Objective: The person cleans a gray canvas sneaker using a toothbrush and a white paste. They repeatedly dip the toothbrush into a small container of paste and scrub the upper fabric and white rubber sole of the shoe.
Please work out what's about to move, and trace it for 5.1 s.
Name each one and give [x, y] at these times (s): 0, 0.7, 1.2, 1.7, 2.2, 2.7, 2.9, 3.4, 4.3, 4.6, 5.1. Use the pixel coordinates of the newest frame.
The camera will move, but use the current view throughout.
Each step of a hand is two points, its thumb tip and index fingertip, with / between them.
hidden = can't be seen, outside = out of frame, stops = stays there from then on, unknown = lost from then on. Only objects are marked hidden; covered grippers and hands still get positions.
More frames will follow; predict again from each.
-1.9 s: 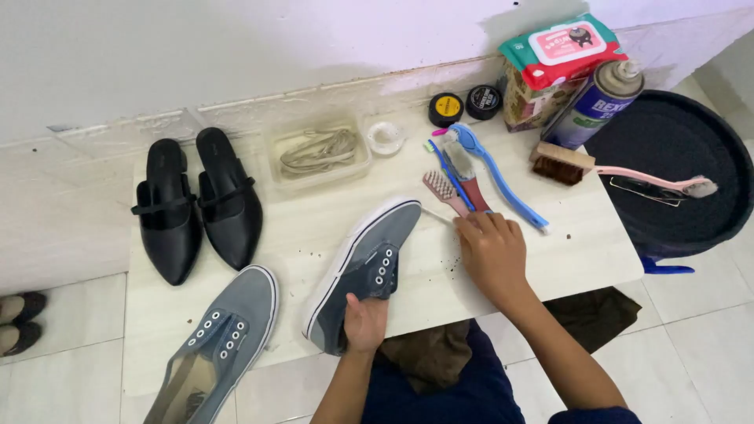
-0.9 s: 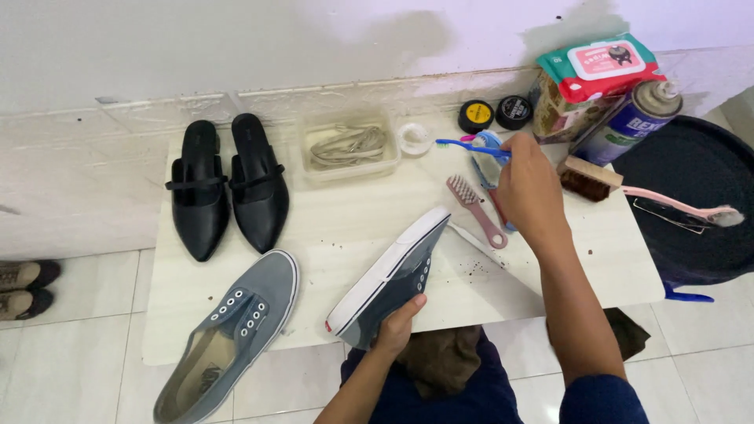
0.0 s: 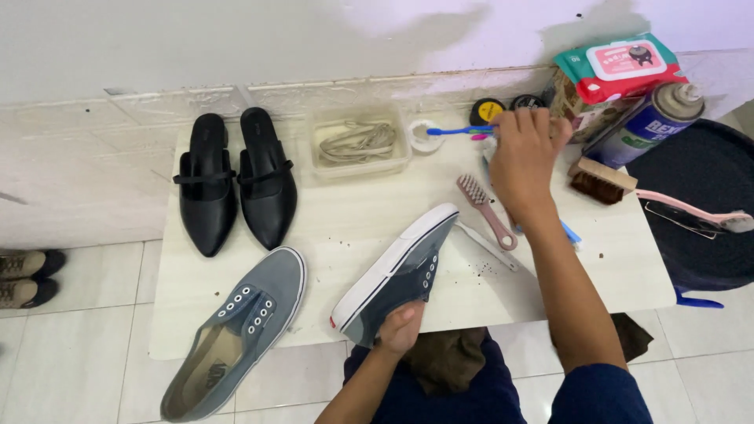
blue toothbrush: [469, 131] [468, 224] [462, 223] [459, 227] [436, 127] [471, 223] [464, 233] [460, 253] [464, 242] [468, 250] [476, 256]
left hand: [412, 312]/[429, 316] [412, 318]/[401, 327] [415, 316]/[416, 283] [416, 316]/[418, 278] [419, 310]/[416, 274] [411, 321]/[426, 287] [412, 315]/[415, 277] [420, 325]/[420, 285] [425, 328]/[431, 292] [416, 325]/[423, 283] [416, 329]/[414, 283]
right hand: [515, 141]/[496, 126] [468, 222]/[482, 212] [460, 217]/[477, 214] [457, 224]/[475, 215] [454, 112]/[455, 118] [471, 223]/[486, 211] [466, 232]/[477, 221] [461, 253]/[473, 238] [465, 241]/[484, 232] [471, 251]/[485, 239] [475, 255]/[490, 243]

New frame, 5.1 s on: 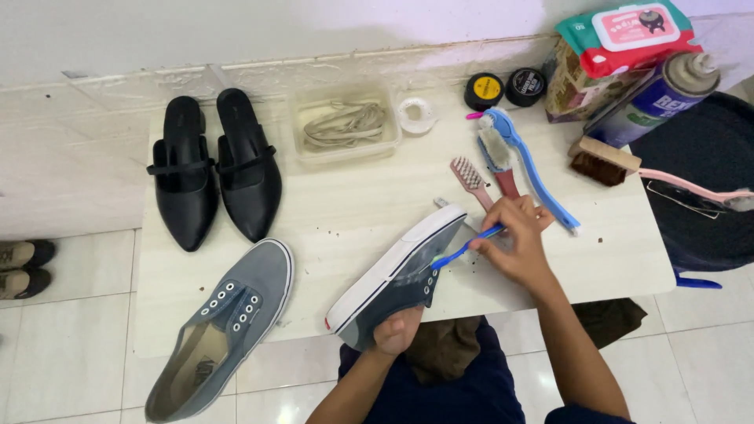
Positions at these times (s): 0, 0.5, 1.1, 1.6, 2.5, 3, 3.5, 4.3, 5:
gray canvas sneaker: [395, 277] [395, 276] [395, 279] [393, 277] [388, 253] [388, 254] [381, 244] [396, 231] [394, 229]
blue toothbrush: [468, 247] [469, 251] [459, 270] [460, 258] [424, 109] [380, 98] [406, 97] [436, 214] [433, 193]
left hand: [406, 322]/[402, 275] [401, 328]/[406, 282] [399, 321]/[406, 276] [397, 318]/[403, 271] [379, 273]/[375, 278] [372, 274]/[374, 280] [384, 217]/[384, 228] [417, 191]/[407, 226] [407, 184]/[403, 235]
right hand: [466, 246]/[483, 231] [464, 250]/[486, 236] [460, 268]/[473, 253] [460, 255]/[479, 245] [424, 104]/[453, 105] [414, 79]/[402, 94] [424, 78]/[436, 86] [430, 176]/[447, 188] [431, 154]/[447, 171]

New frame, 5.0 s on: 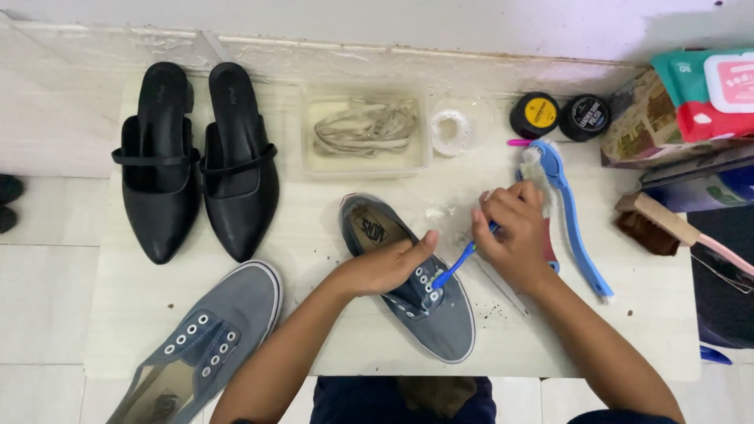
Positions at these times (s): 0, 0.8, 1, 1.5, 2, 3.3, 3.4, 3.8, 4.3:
gray canvas sneaker: [408, 278] [408, 278] [408, 278] [410, 278] [410, 277] [395, 290] stops
blue toothbrush: [465, 256] [458, 248] [456, 249] [454, 249] [452, 288] [469, 111] [476, 106] [452, 275] [447, 260]
left hand: [433, 231]/[416, 282] [433, 234]/[412, 285] [435, 232]/[411, 284] [437, 234]/[409, 286] [434, 238]/[411, 286] [439, 265]/[407, 291] [437, 265]/[422, 298] [435, 278]/[390, 289] [439, 282]/[392, 288]
right hand: [472, 209]/[486, 229] [467, 205]/[482, 224] [465, 205]/[481, 221] [462, 207]/[478, 223] [451, 241]/[468, 253] [485, 90]/[506, 106] [510, 85]/[525, 104] [439, 246]/[463, 246] [446, 218]/[461, 231]

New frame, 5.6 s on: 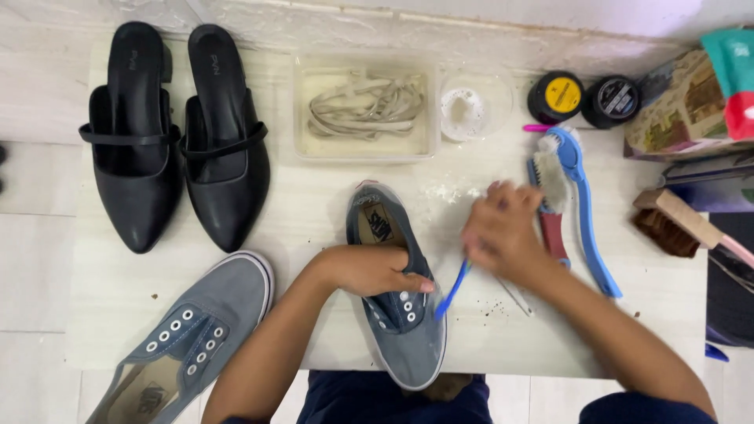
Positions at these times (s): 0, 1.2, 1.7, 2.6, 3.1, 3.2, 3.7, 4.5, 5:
gray canvas sneaker: [397, 286] [398, 284] [398, 283] [387, 266] stops
blue toothbrush: [457, 281] [448, 297] [446, 322] [514, 124] [536, 167] [491, 250] [461, 306] [455, 312] [455, 298]
left hand: [441, 283]/[394, 291] [432, 273]/[390, 287] [432, 272]/[388, 286] [424, 245]/[373, 241] [424, 247]/[375, 243] [404, 246]/[396, 236] stops
right hand: [458, 243]/[468, 240] [447, 260]/[459, 261] [440, 288]/[452, 283] [546, 115]/[572, 119] [575, 116]/[576, 149] [489, 202]/[502, 216] [445, 268]/[466, 269] [437, 277]/[460, 279] [447, 256]/[467, 258]

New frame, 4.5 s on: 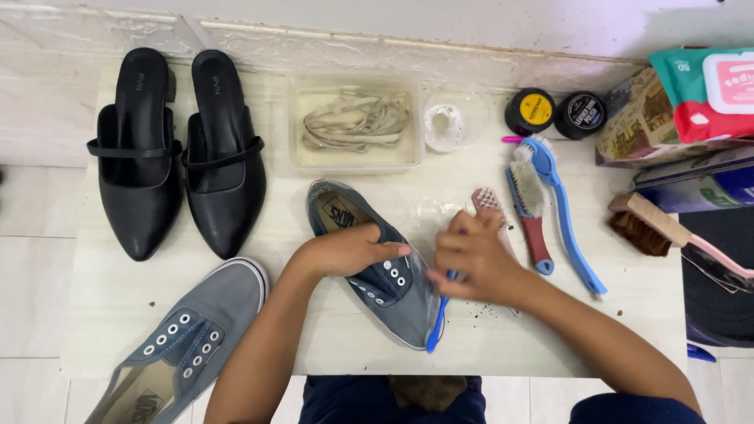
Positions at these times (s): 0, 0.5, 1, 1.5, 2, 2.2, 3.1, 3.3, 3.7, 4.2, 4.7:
gray canvas sneaker: [377, 265] [378, 265] [378, 272] [380, 266] [386, 256] [387, 253] [387, 252] [387, 253] [388, 253] [382, 253] [379, 251]
blue toothbrush: [442, 309] [442, 295] [507, 116] [466, 119] [471, 246] [450, 267] [448, 259] [451, 263] [465, 233] [469, 115] [455, 251]
left hand: [389, 248]/[385, 240] [391, 248]/[387, 240] [417, 276]/[371, 266] [403, 277]/[385, 266] [423, 266]/[418, 230] [423, 261]/[420, 228] [424, 258]/[423, 222] [423, 259]/[422, 223] [415, 259]/[412, 224] [394, 258]/[390, 230] [396, 258]/[395, 232]
right hand: [424, 276]/[446, 278] [433, 255]/[452, 257] [556, 109]/[567, 117] [483, 105]/[495, 111] [471, 239]/[487, 224] [447, 254]/[470, 235] [447, 249]/[465, 231] [446, 253]/[466, 235] [466, 223]/[484, 209] [485, 103]/[501, 109] [455, 219]/[475, 231]

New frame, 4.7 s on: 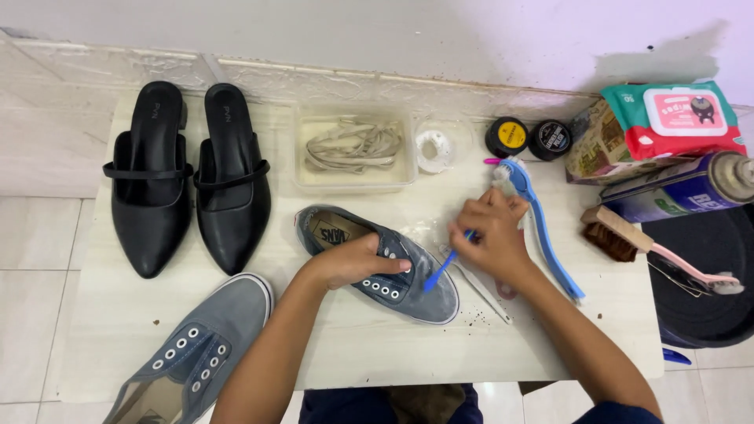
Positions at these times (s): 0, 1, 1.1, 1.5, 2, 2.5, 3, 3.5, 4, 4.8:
blue toothbrush: [449, 260] [447, 259] [461, 236] [446, 254] [447, 247] [450, 257] [499, 183] [489, 135] [446, 295] [456, 295]
left hand: [396, 268]/[392, 247] [401, 266]/[395, 247] [397, 268]/[390, 249] [398, 268]/[389, 251] [407, 267]/[399, 248] [405, 265]/[394, 249] [409, 263]/[379, 261] [393, 267]/[385, 243] [406, 270]/[398, 248] [402, 268]/[393, 246]
right hand: [448, 231]/[466, 242] [451, 227]/[461, 235] [470, 204]/[481, 218] [451, 222]/[464, 230] [451, 211]/[466, 226] [451, 223]/[464, 231] [530, 150]/[542, 176] [513, 106]/[531, 122] [434, 258]/[455, 267] [445, 263]/[459, 267]

